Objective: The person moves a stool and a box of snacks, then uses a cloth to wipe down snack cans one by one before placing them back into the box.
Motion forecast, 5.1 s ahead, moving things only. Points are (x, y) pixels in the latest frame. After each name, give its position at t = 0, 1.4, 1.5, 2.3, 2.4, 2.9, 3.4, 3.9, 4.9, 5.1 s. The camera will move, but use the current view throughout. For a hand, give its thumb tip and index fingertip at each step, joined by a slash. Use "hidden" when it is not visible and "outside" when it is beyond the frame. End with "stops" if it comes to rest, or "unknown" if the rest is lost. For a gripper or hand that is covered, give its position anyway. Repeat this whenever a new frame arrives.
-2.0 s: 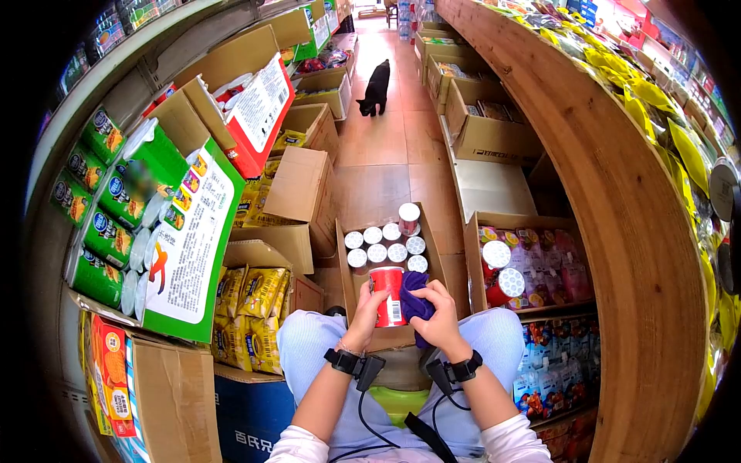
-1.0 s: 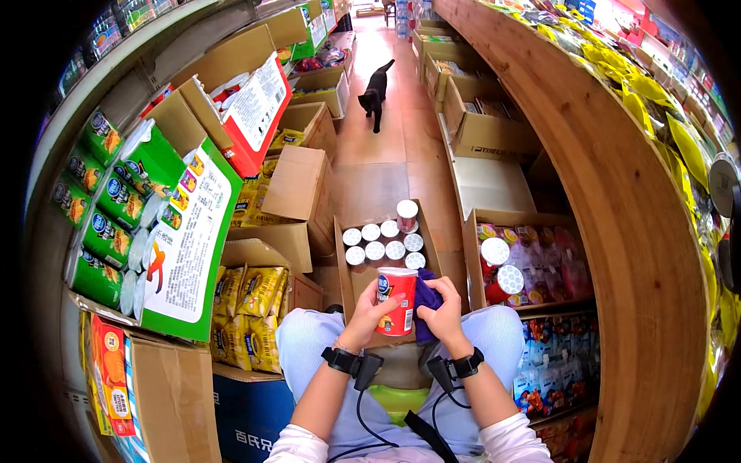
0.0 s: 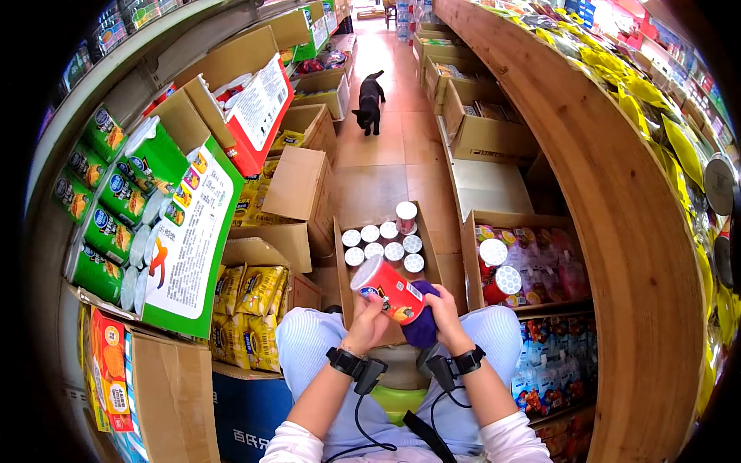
red snack can with white lid: (388, 291) (374, 278) (372, 279) (374, 279) (370, 280) (357, 338) (355, 295) (381, 266) (372, 276) (373, 275)
purple cloth: (421, 318) (414, 316) (412, 316) (414, 314) (412, 315) (408, 359) (412, 326) (413, 307) (417, 302) (413, 311)
left hand: (375, 291)/(377, 271) (387, 285)/(361, 266) (384, 285)/(358, 267) (383, 282)/(371, 265) (380, 283)/(368, 267) (372, 344)/(352, 318) (365, 300)/(346, 276) (379, 273)/(374, 260) (368, 275)/(365, 266) (369, 277)/(366, 267)
right hand: (419, 302)/(417, 288) (410, 315)/(410, 297) (409, 316)/(409, 297) (410, 314)/(411, 295) (408, 317)/(408, 299) (406, 360)/(396, 339) (409, 324)/(399, 302) (407, 299)/(412, 283) (413, 302)/(417, 279) (406, 306)/(411, 284)

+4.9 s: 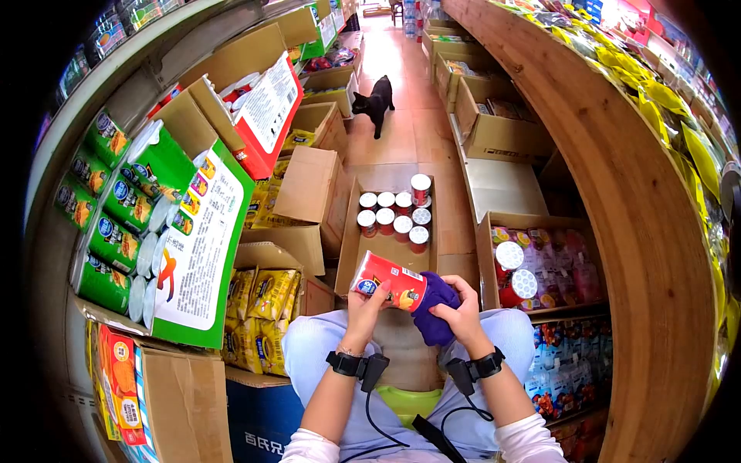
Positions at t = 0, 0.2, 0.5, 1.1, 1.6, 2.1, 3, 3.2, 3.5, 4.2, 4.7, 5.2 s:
red snack can with white lid: (389, 282) (390, 282) (384, 275) (382, 280) (405, 300) (403, 308) (294, 344) (297, 346) (293, 347) (396, 301) (399, 313) (396, 310)
purple cloth: (435, 309) (430, 318) (432, 314) (429, 318) (442, 302) (438, 310) (413, 237) (428, 341) (423, 78) (431, 302) (431, 303) (429, 309)
left hand: (385, 282)/(382, 272) (386, 284)/(382, 273) (383, 279)/(378, 268) (386, 281)/(373, 266) (420, 302)/(403, 277) (420, 321)/(394, 286) (300, 351)/(276, 326) (302, 353)/(278, 328) (299, 353)/(276, 326) (401, 300)/(389, 282) (404, 311)/(390, 292) (415, 328)/(393, 297)
right hand: (431, 309)/(435, 286) (423, 312)/(428, 290) (429, 314)/(428, 291) (425, 314)/(428, 293) (447, 299)/(445, 275) (428, 306)/(430, 287) (425, 236)/(431, 229) (417, 320)/(415, 309) (410, 109)/(416, 108) (434, 304)/(436, 282) (432, 303)/(431, 285) (432, 305)/(433, 289)

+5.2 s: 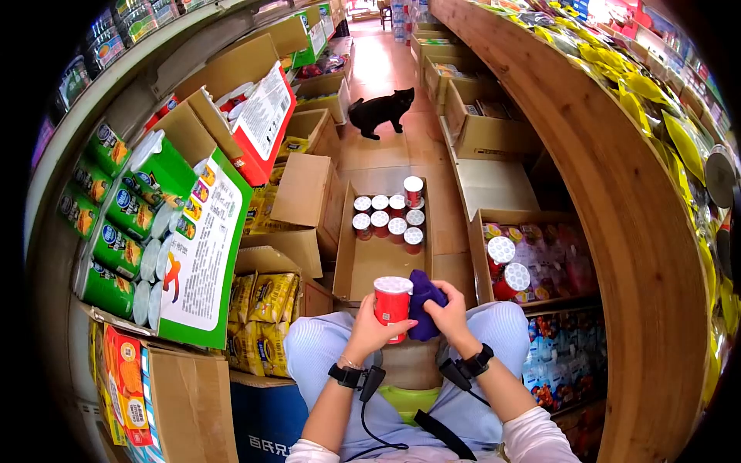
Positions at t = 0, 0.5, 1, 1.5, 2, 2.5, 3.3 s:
red snack can with white lid: (393, 307) (385, 307) (535, 276) stops
purple cloth: (424, 304) (419, 316) (411, 311) (415, 311) (413, 315) (433, 356) (422, 331)
left hand: (411, 323)/(389, 295) (391, 321)/(379, 288) (534, 300)/(548, 258) (558, 290)/(567, 273) (545, 297)/(549, 273) (498, 267)/(502, 256) (393, 357)/(390, 350)
right hand: (427, 301)/(427, 285) (424, 317)/(416, 302) (420, 328)/(420, 308) (419, 324)/(419, 308) (417, 324)/(416, 308) (422, 333)/(423, 316) (424, 333)/(424, 318)

